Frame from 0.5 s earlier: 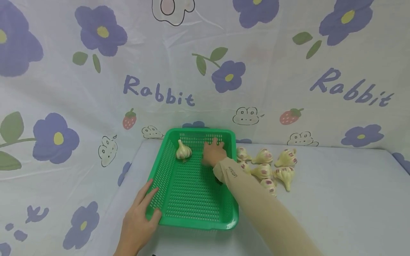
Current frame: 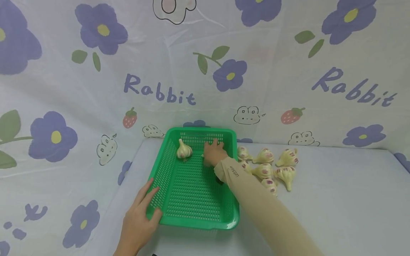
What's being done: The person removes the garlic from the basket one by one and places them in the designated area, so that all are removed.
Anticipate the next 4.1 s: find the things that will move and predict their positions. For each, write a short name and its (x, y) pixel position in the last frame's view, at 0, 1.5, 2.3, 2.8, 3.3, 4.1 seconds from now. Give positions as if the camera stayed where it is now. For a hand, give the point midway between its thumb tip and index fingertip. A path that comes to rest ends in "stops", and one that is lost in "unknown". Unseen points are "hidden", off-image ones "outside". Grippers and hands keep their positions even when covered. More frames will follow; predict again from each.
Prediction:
garlic bulb with purple marks: (206, 154) (203, 152) (209, 159) (220, 165) (239, 174) (277, 188)
right hand: (208, 147) (204, 151) (209, 158) (222, 163) (239, 170) (271, 184)

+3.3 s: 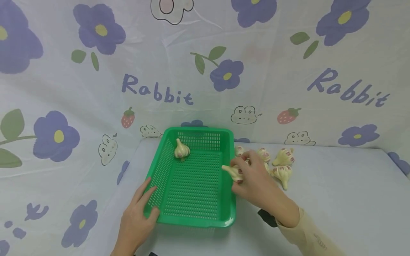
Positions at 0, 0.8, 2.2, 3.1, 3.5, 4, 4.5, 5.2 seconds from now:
garlic bulb with purple marks: (236, 173) (272, 187) (289, 196) (290, 192) stops
right hand: (235, 170) (267, 183) (282, 190) (282, 186) (282, 186) (283, 184) (281, 181) (252, 169)

